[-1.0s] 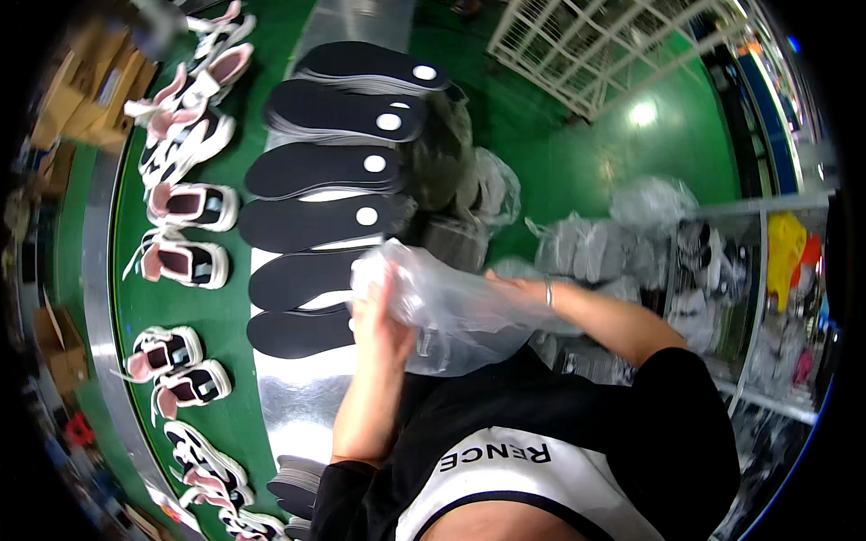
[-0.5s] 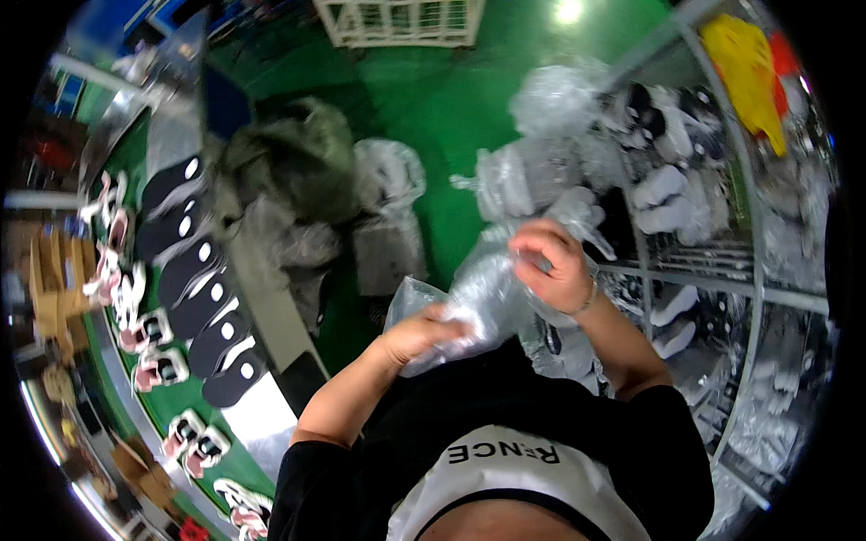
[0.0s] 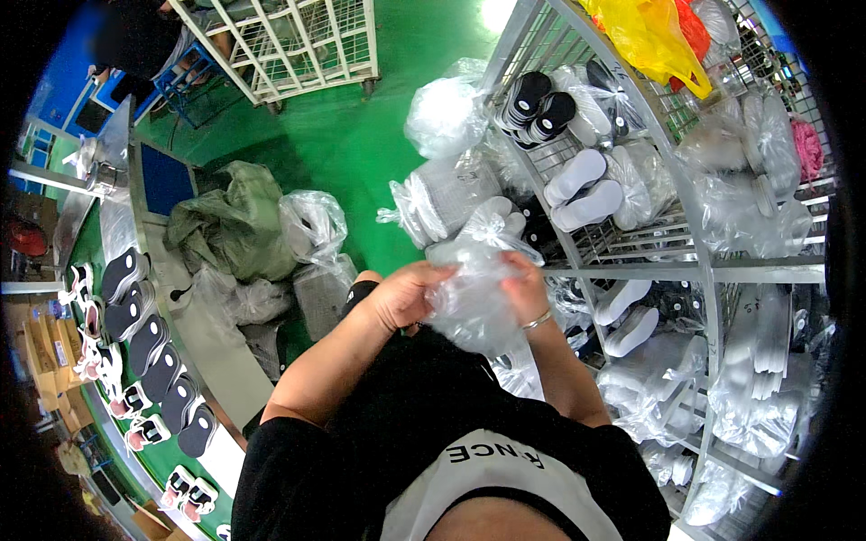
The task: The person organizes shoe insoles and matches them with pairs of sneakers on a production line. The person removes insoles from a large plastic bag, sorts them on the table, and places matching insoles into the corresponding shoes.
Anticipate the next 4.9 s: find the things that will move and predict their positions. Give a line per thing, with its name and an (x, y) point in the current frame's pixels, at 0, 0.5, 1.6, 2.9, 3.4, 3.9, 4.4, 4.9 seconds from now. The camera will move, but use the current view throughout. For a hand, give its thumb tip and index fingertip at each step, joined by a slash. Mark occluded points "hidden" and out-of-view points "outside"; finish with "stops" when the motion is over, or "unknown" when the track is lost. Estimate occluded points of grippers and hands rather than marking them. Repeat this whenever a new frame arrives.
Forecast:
clear plastic bag: (474, 295) (458, 194) (475, 124) hidden hidden hidden hidden hidden
black and white sneaker with pink lining: (199, 499) (199, 499) (199, 499) (199, 499) (199, 499) (199, 499) (199, 499) outside
left hand: (453, 262)/(467, 261) (450, 174)/(462, 183) (460, 98)/(462, 105) (365, 282)/(365, 282) (398, 479)/(411, 481) (365, 532)/(377, 531) outside/(332, 535) outside
right hand: (501, 279)/(501, 252) (479, 192)/(484, 161) (471, 128)/(470, 130) (448, 246)/(448, 244) (326, 354)/(331, 349) (282, 436)/(290, 431) (214, 445)/(216, 440) (201, 505)/(198, 503)

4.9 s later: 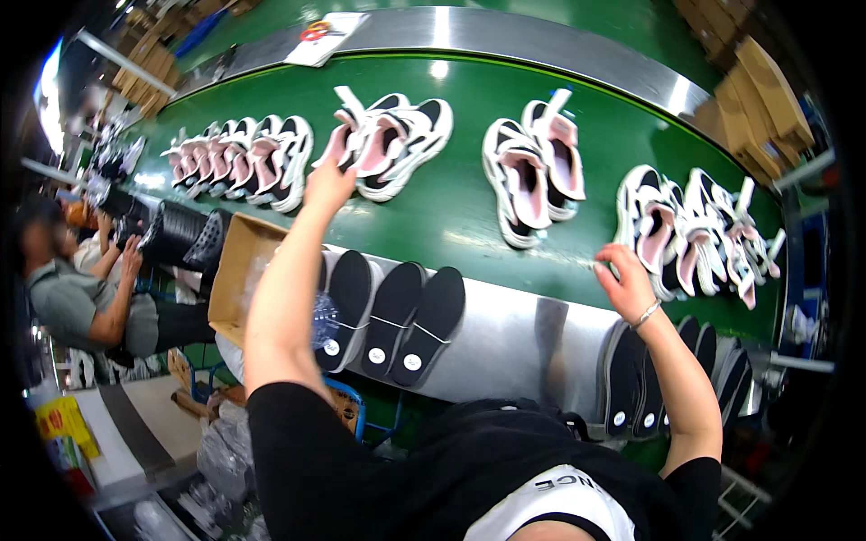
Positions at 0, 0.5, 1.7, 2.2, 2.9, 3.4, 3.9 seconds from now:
black and white sneaker with pink lining: (357, 137) (363, 145) (510, 186) (507, 194) (502, 203) (504, 208) (505, 210)
black and white sneaker with pink lining: (405, 147) (408, 152) (561, 187) stops
black and white sneaker with pink lining: (517, 183) (517, 191) (614, 207) stops
black and white sneaker with pink lining: (555, 156) (556, 151) (646, 186) stops
black insole with white sticker: (625, 379) (625, 379) (625, 379) (618, 354) (517, 205) (520, 215) (523, 217)
left hand: (357, 171)/(341, 162) (379, 156)/(361, 163) (556, 207)/(541, 193) (513, 215)/(484, 196) (509, 177)/(505, 183) (513, 184)/(504, 188) (519, 193)/(506, 191)
right hand: (601, 272)/(604, 259) (543, 203)/(560, 196) (645, 238)/(660, 229) (600, 387)/(624, 375) (526, 231)/(529, 228) (534, 246)/(533, 243) (529, 247)/(530, 247)

